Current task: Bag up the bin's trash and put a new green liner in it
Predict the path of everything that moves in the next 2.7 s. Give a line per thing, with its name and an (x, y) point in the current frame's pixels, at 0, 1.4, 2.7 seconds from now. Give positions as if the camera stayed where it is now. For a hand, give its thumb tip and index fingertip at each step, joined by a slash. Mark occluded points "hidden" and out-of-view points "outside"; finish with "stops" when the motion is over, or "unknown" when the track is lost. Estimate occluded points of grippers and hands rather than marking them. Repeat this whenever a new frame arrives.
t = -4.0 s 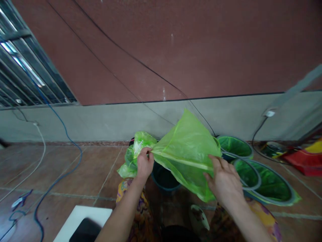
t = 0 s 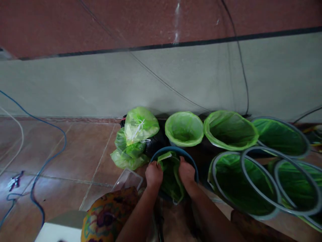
left hand: (157, 165)/(158, 167) (162, 161)/(164, 161) (150, 159)/(153, 161)

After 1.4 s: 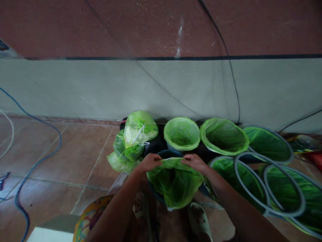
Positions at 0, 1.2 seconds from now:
left hand: (161, 163)/(163, 164) (149, 163)/(151, 164)
right hand: (181, 161)/(182, 165) (187, 164)/(183, 164)

